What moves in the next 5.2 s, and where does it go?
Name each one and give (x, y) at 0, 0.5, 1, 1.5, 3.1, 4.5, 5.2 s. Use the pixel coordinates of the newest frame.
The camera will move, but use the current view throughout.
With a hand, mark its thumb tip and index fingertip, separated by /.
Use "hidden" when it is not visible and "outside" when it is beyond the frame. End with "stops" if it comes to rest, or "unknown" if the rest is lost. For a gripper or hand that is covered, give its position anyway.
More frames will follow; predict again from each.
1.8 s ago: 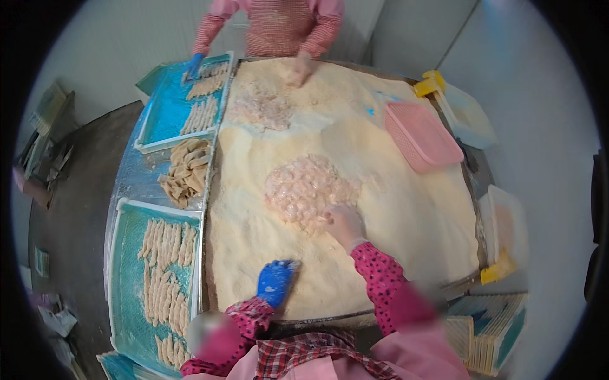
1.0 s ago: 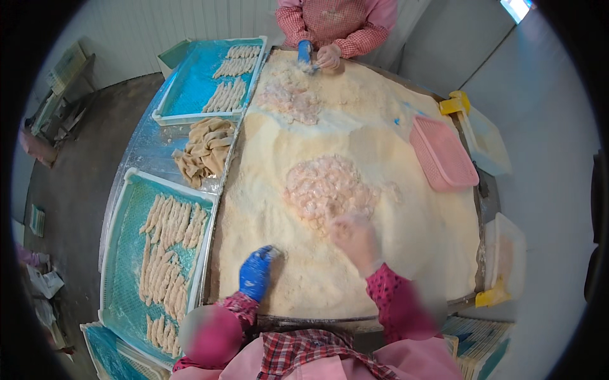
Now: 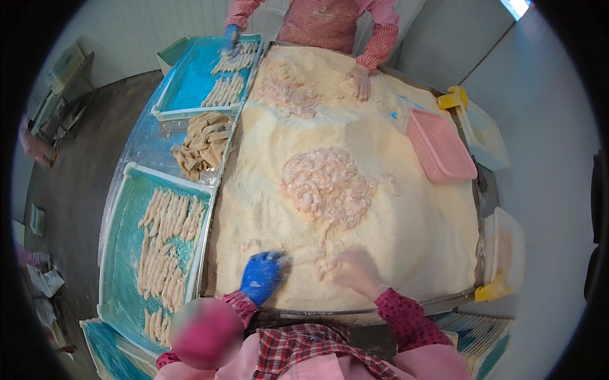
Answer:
breaded chicken strip: (303, 257) (285, 275) (135, 246) (140, 257) stops
small floured chicken piece: (251, 245) (251, 245) (251, 245) (264, 250) hidden hidden hidden
breaded chicken strip: hidden hidden hidden hidden hidden (315, 206) (298, 259)
left hand: (281, 274)/(286, 259) (276, 264)/(286, 263) (129, 249)/(129, 238) (125, 246)/(128, 238) (259, 253)/(260, 228) (260, 263)/(256, 242) (293, 256)/(287, 241)
right hand: (337, 276)/(336, 255) (308, 282)/(304, 270) (290, 280)/(285, 266) (271, 257)/(263, 249) (255, 277)/(243, 243) (305, 212)/(308, 208) (300, 267)/(306, 253)

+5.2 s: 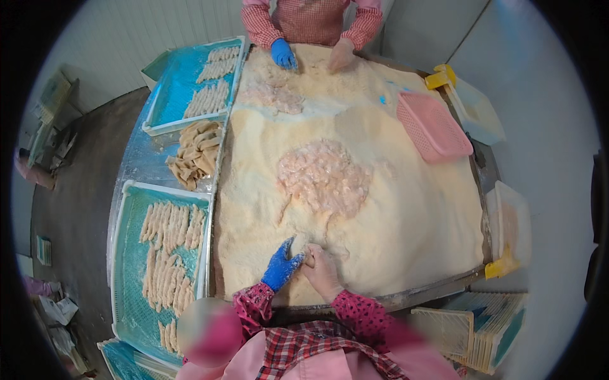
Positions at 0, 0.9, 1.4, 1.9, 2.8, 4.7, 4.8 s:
breaded chicken strip: (306, 255) (272, 238) (274, 248) (184, 245) (152, 267) hidden hidden
breaded chicken strip: hidden hidden hidden (290, 208) (278, 251) (129, 209) (145, 219)
breaded chicken strip: hidden hidden hidden hidden hidden (291, 204) (307, 220)
left hand: (302, 252)/(294, 238) (277, 248)/(279, 235) (272, 247)/(278, 242) (163, 240)/(176, 225) (147, 277)/(146, 268) (134, 213)/(142, 209) (141, 210)/(149, 206)
right hand: (310, 262)/(314, 248) (338, 245)/(343, 233) (313, 260)/(314, 243) (284, 219)/(286, 212) (315, 271)/(307, 258) (292, 215)/(294, 208) (303, 225)/(307, 218)

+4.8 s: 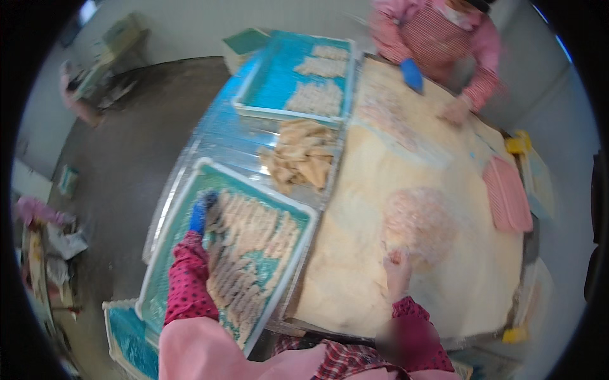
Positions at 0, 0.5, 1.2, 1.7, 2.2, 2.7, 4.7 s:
breaded chicken strip: (393, 257) (370, 282) (385, 280) (374, 291) (356, 296) (186, 318) (193, 322)
breaded chicken strip: hidden hidden hidden hidden hidden (431, 262) (249, 289)
left hand: (204, 194)/(213, 191) (348, 286)/(361, 261) (363, 284)/(366, 268) (359, 271)/(377, 264) (337, 286)/(353, 276) (170, 314)/(178, 304) (231, 282)/(240, 268)
right hand: (385, 259)/(390, 254) (387, 298)/(393, 285) (394, 284)/(395, 277) (389, 301)/(388, 287) (381, 290)/(389, 272) (434, 261)/(433, 256) (417, 209)/(414, 205)

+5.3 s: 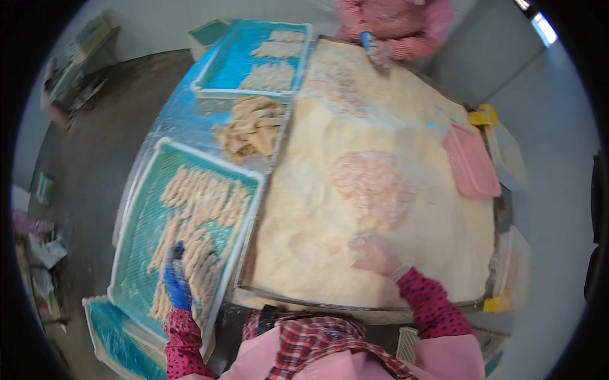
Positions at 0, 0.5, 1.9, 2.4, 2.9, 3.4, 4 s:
breaded chicken strip: hidden (380, 224) (360, 270) (343, 262) (147, 226) (163, 242) (163, 242)
left hand: (184, 264)/(179, 246) (340, 257)/(348, 245) (336, 276)/(342, 257) (337, 259)/(347, 253) (141, 224)/(149, 211) (157, 213)/(161, 202) (340, 268)/(346, 260)
right hand: (358, 258)/(359, 243) (381, 229)/(384, 220) (369, 269)/(380, 252) (346, 274)/(349, 243) (341, 249)/(342, 235) (385, 261)/(388, 252) (379, 259)/(378, 246)

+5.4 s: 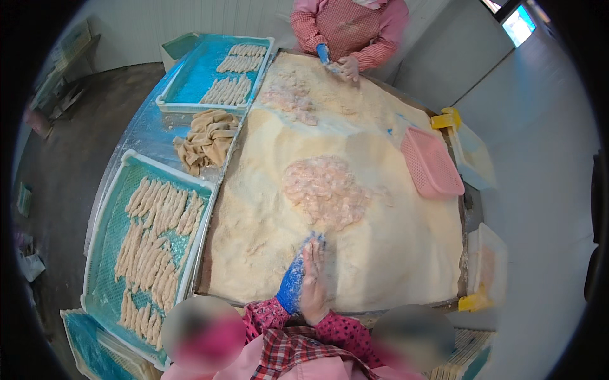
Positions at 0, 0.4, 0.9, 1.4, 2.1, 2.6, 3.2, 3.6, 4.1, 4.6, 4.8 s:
breaded chicken strip: (305, 264) (312, 265) (302, 265) (259, 263) (115, 292) (115, 297) (117, 303) stops
small floured chicken piece: hidden hidden hidden hidden hidden hidden hidden hidden hidden (271, 243) (250, 244)
left hand: (296, 264)/(305, 240) (308, 275)/(317, 248) (311, 277)/(313, 250) (262, 255)/(272, 248) (106, 287)/(106, 276) (308, 278)/(310, 259) (279, 246)/(279, 228) (283, 240)/(281, 219) (289, 258)/(295, 242) (260, 245)/(263, 236) (240, 226)/(239, 222)
right hand: (305, 278)/(304, 249) (316, 292)/(330, 250) (306, 283)/(316, 253) (272, 242)/(287, 212) (305, 255)/(299, 245) (352, 246)/(359, 240) (336, 230)/(340, 224) (345, 233)/(346, 227) (325, 275)/(326, 260) (304, 254)/(301, 244) (311, 267)/(305, 257)

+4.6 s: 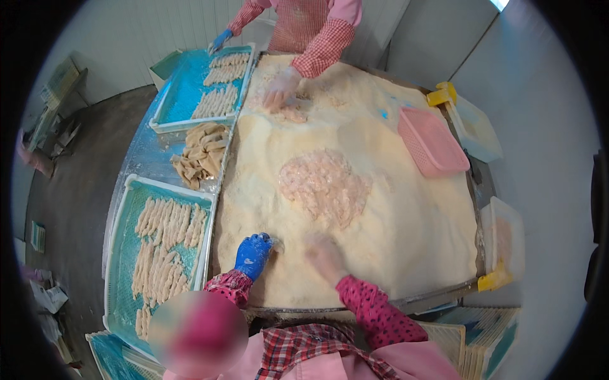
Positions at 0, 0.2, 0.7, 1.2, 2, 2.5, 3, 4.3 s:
breaded chicken strip: hidden hidden (285, 272) (277, 263) (284, 267) (275, 271) (300, 259) (239, 266)
small floured chicken piece: (275, 244) (254, 248) (254, 248) (254, 248) (254, 248) (254, 248) (254, 248) (259, 248)
left hand: (266, 247)/(268, 239) (244, 232)/(243, 228) (265, 262)/(268, 249) (265, 252)/(276, 245) (272, 257)/(277, 249) (268, 257)/(273, 244) (298, 261)/(306, 251) (226, 251)/(233, 240)
right hand: (309, 251)/(305, 241) (318, 263)/(311, 254) (335, 262)/(332, 249) (308, 259)/(305, 248) (311, 270)/(311, 259) (299, 260)/(298, 251) (295, 256)/(292, 232) (264, 250)/(261, 243)

